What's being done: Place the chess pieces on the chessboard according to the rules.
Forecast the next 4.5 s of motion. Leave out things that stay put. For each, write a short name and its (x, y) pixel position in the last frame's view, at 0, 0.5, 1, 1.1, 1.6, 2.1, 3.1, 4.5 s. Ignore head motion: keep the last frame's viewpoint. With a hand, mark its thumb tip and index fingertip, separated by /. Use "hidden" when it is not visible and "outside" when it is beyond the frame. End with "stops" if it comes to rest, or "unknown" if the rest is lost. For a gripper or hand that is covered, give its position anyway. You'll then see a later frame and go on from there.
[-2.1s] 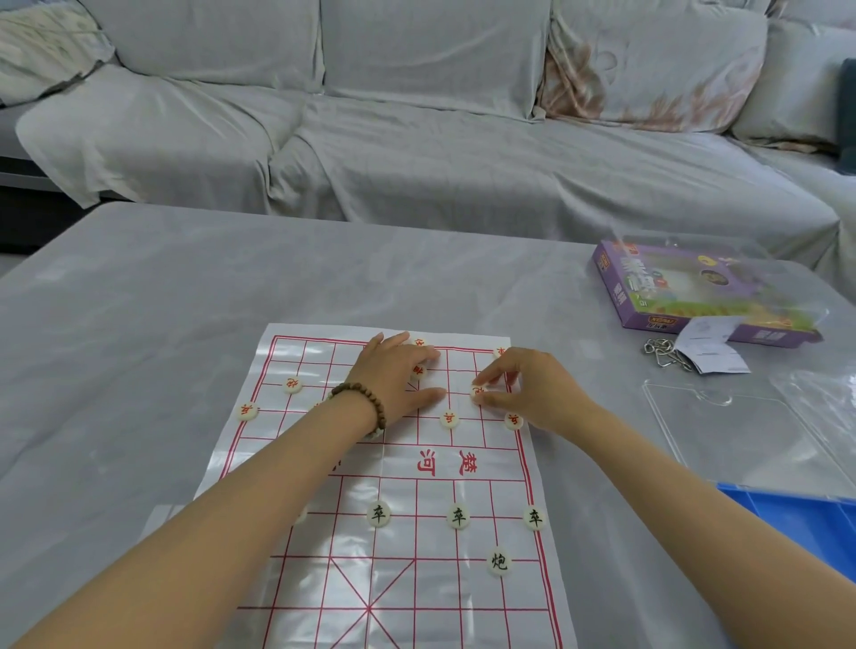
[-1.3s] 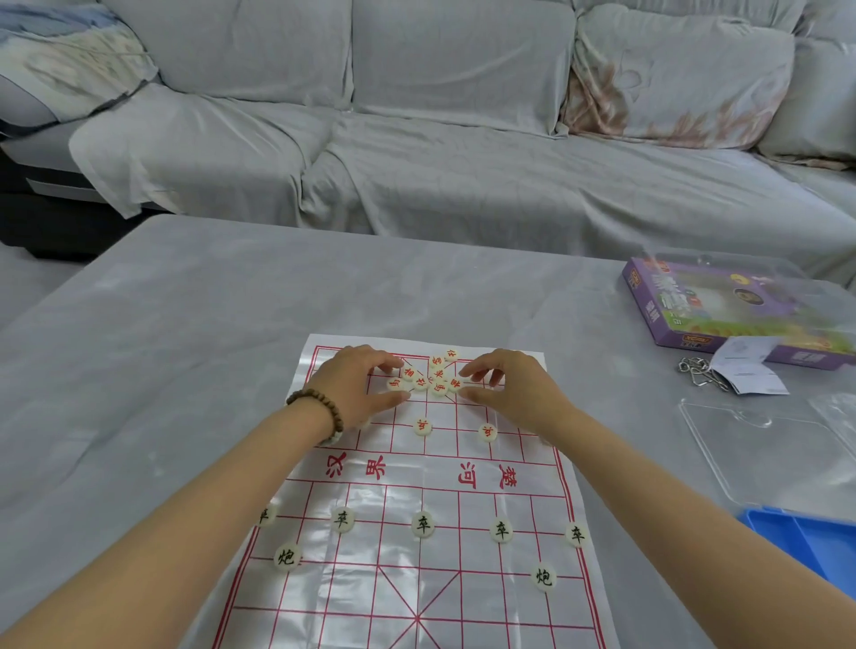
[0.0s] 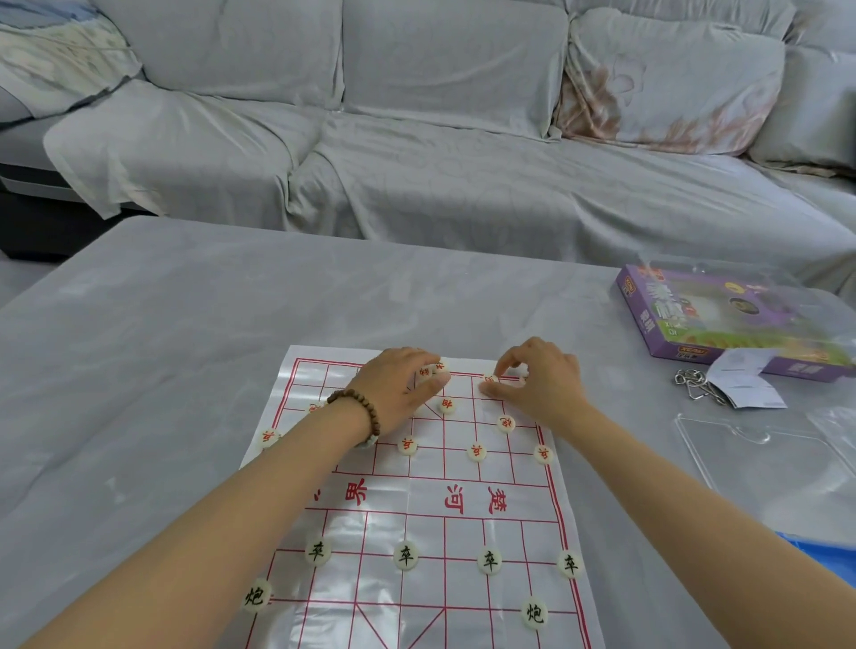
red elephant chess piece: (448, 404) (448, 404) (448, 404) (448, 404) (473, 371) (468, 373) (477, 375) (477, 375)
left hand: (449, 371)/(441, 356) (452, 373)/(439, 349) (440, 364)/(434, 348) (427, 357)/(427, 350) (440, 376)/(441, 361) (432, 385)/(447, 371) (402, 369)/(411, 353) (388, 399)/(388, 364)
right hand: (477, 380)/(493, 370) (487, 373)/(492, 364) (482, 370)/(487, 356) (458, 382)/(461, 366) (469, 369)/(470, 358) (461, 373)/(459, 357) (436, 375)/(440, 361) (408, 363)/(418, 354)

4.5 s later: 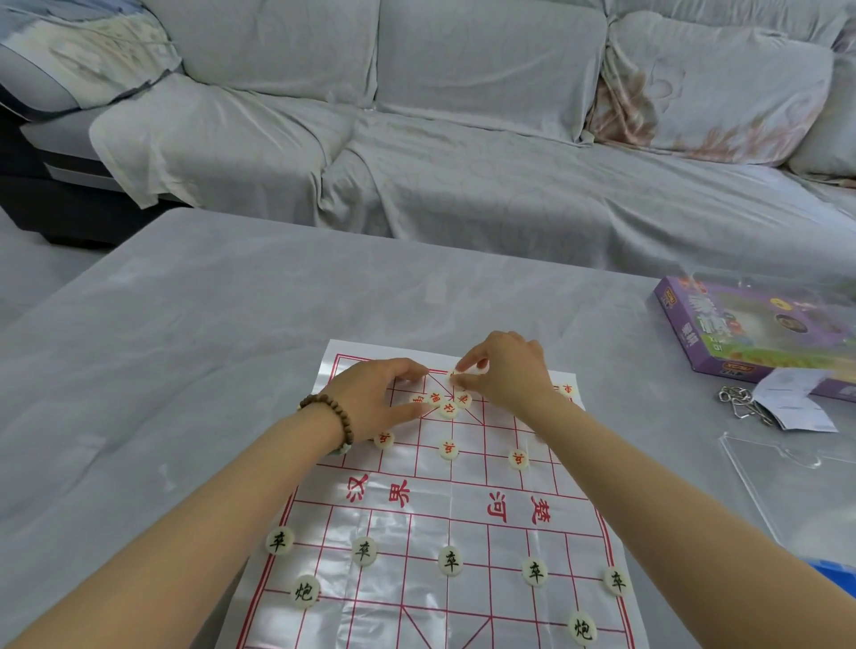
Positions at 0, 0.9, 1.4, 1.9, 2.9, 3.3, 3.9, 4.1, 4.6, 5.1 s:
red chariot chess piece: (464, 399) (470, 399) (365, 363) (356, 364) (343, 359) stops
red horse chess piece: (420, 400) (420, 400) (420, 400) (420, 400) (420, 400) (420, 400) (418, 399) (384, 373) (369, 363) (370, 363)
red advisor chess piece: (448, 408) (448, 408) (448, 408) (448, 408) (448, 408) (448, 408) (450, 408) (434, 398) (415, 410) (415, 410)
left hand: (430, 402)/(429, 366) (365, 366)/(362, 336) (326, 386)/(327, 344) (326, 385)/(327, 345) (329, 385)/(325, 343) (336, 373)/(320, 335) (428, 396)/(427, 379) (401, 364)/(389, 355) (382, 361)/(369, 336) (380, 362)/(373, 339)
right hand: (448, 366)/(456, 358) (461, 403)/(458, 389) (359, 367)/(356, 349) (343, 366)/(351, 346) (341, 348)/(352, 338) (452, 376)/(454, 371) (440, 408)/(445, 394) (432, 387)/(436, 373) (407, 406)/(409, 383) (424, 393)/(420, 376)

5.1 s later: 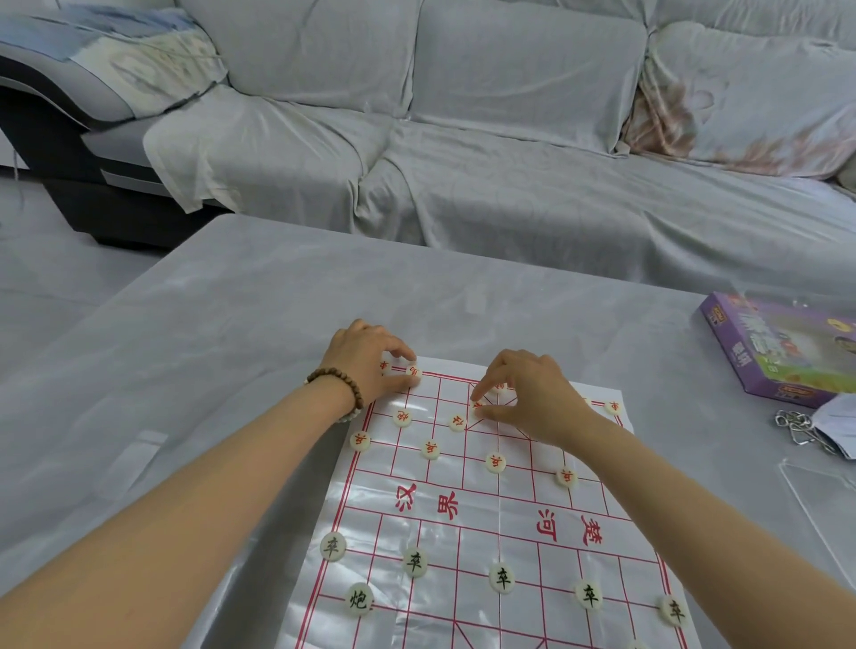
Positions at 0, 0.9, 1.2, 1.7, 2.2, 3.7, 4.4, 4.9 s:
red horse chess piece: (413, 372) (414, 372) (414, 372) (414, 372) (414, 372) (417, 371) (392, 311) (392, 311)
red elephant chess piece: (479, 407) (443, 378) (445, 375) (415, 315) stops
red advisor chess piece: (457, 422) (457, 422) (457, 422) (460, 419) (464, 407) hidden (440, 321) (440, 321)
left hand: (425, 372)/(416, 349) (395, 385)/(384, 342) (396, 385)/(384, 341) (395, 385)/(383, 342) (395, 384)/(383, 342) (396, 385)/(383, 342) (462, 431)/(467, 401) (437, 392)/(442, 367)
right hand: (469, 405)/(464, 387) (429, 375)/(447, 364) (436, 372)/(437, 362) (444, 420)/(443, 405) (444, 405)/(459, 394) (412, 363)/(421, 355) (512, 449)/(501, 409) (488, 413)/(477, 375)

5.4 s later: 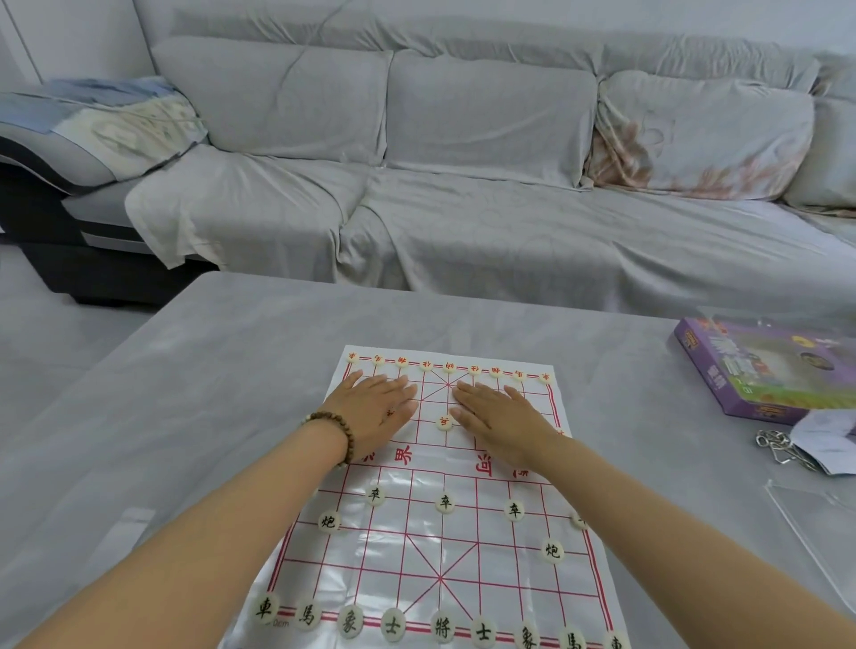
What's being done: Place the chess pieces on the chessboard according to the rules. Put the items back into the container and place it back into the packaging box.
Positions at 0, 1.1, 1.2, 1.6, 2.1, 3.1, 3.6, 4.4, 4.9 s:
blue plastic case with clear lid: (819, 535) outside outside (805, 627) outside stops
folded white paper leaflet: (827, 439) (827, 439) (827, 439) (827, 439) (827, 439) (840, 610) outside outside outside
bunch of metal ring puzzles: (781, 447) (781, 447) (781, 447) (781, 447) (781, 447) (781, 447) (781, 447) (781, 447) (761, 440)
left hand: (412, 401)/(418, 382) outside/(835, 591) outside (826, 575)/(735, 523) (824, 430)/(765, 408) outside outside (783, 513)/(738, 459) (742, 460)/(720, 436)
right hand: (455, 409)/(453, 384) outside outside outside outside outside outside outside (743, 440)/(743, 431)

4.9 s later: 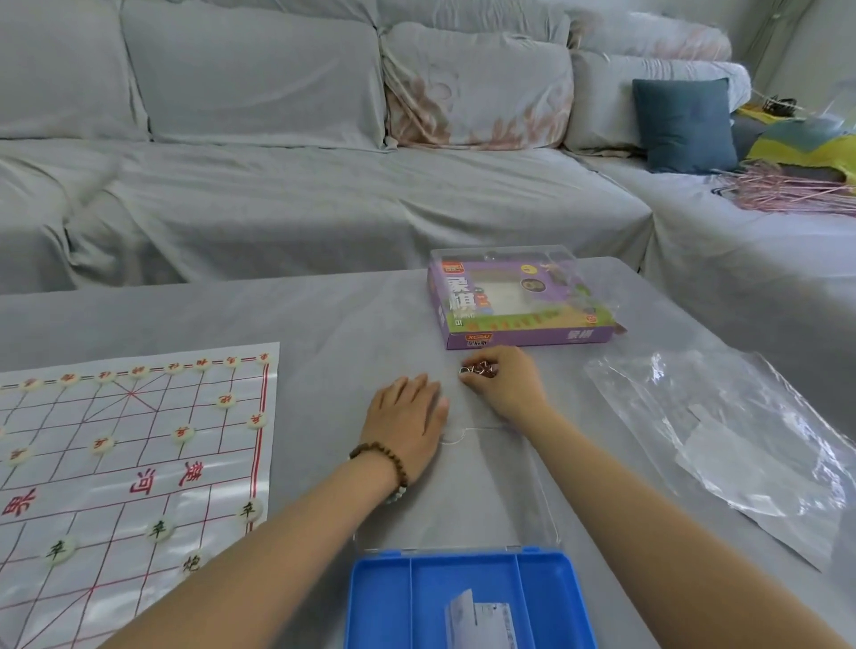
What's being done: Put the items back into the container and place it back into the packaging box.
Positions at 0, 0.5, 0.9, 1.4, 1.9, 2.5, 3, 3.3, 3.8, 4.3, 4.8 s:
blue plastic case with clear lid: (468, 599) (468, 599) (468, 599) (468, 599) (468, 599) (468, 599) (467, 604) (477, 595) (484, 625) (471, 545) (457, 544)
folded white paper leaflet: (479, 624) (479, 624) (496, 622) outside outside outside outside outside outside outside outside
bunch of metal ring puzzles: (479, 369) (527, 430) (567, 605) (557, 631) (557, 631) (557, 631) (557, 631) (557, 631) (557, 631) (545, 573) (490, 510)
small metal puzzle piece: hidden (500, 398) (500, 398) (500, 398) (495, 389) (556, 571) (573, 617) (584, 644) outside (580, 620) (540, 533)
left hand: (441, 396)/(438, 376) (453, 500)/(457, 438) outside/(495, 612) (479, 493)/(480, 449) (472, 439)/(462, 399) (421, 485)/(358, 425) (394, 435)/(353, 438) (383, 418)/(386, 438) (371, 509)/(459, 555) (487, 636)/(467, 531) (470, 586)/(398, 539)
right hand: (460, 374)/(463, 365) (514, 424)/(521, 412) (557, 601)/(569, 594) (564, 451)/(565, 442) (505, 395)/(508, 398) (574, 561)/(583, 561) outside/(487, 573) outside/(573, 508) (679, 551)/(622, 517) (619, 585)/(608, 571) (537, 635)/(527, 647)

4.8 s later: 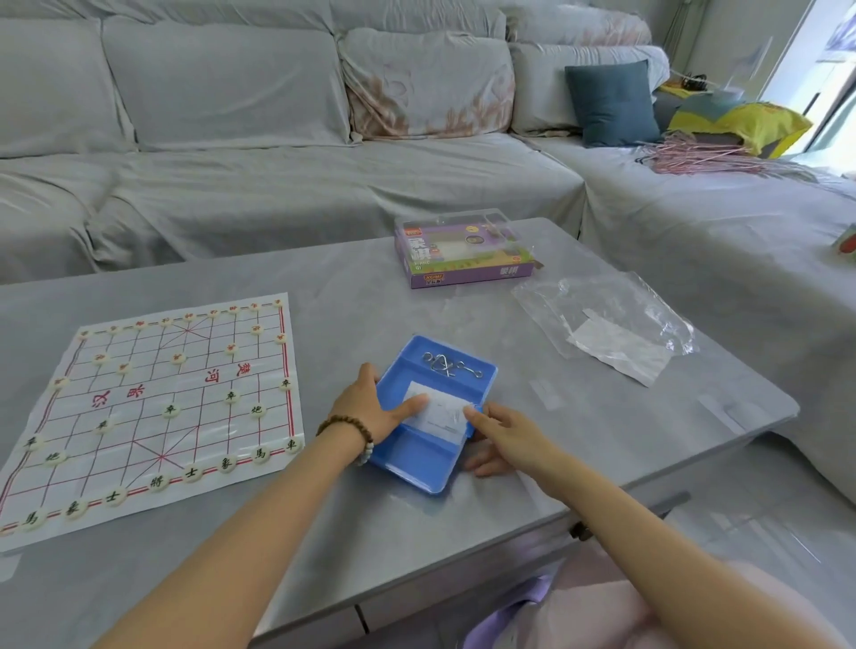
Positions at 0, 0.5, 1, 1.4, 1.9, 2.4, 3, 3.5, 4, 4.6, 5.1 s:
blue plastic case with clear lid: (428, 412) (433, 404) (441, 388) (472, 342) (538, 302) (546, 290) (508, 321) (504, 353) (447, 392) (442, 408) (443, 406)
folded white paper leaflet: (436, 412) (439, 403) (450, 385) (483, 336) (550, 289) (556, 279) (514, 314) (503, 345) (443, 379) (442, 402) (445, 401)
bunch of metal ring puzzles: (439, 363) (422, 349) (433, 337) (466, 301) (531, 267) (536, 250) (481, 281) (460, 318) (400, 359) (401, 369) (401, 368)
small metal puzzle piece: (468, 369) (452, 358) hidden hidden hidden hidden hidden hidden hidden hidden hidden
clear plastic packaging tray: (461, 241) (461, 241) (461, 241) (461, 241) (463, 237) (435, 289) (449, 372) (459, 439) (455, 435) stops
left hand: (427, 396)/(384, 385) (425, 392)/(395, 376) (435, 374)/(405, 360) (463, 323)/(442, 321) (456, 261)/(442, 244) (414, 315)/(413, 304) (438, 416)/(422, 372) (405, 379)/(404, 381) (387, 380)/(365, 355) (396, 388)/(381, 351) (397, 390)/(358, 369)
right hand: (462, 407)/(461, 424) (460, 403)/(450, 408) (478, 365)/(458, 375) (494, 343)/(491, 335) (558, 302)/(565, 291) (568, 294)/(569, 279) (538, 318)/(531, 315) (528, 346)/(527, 327) (470, 376)/(471, 355) (455, 396)/(464, 351) (468, 388)/(497, 371)

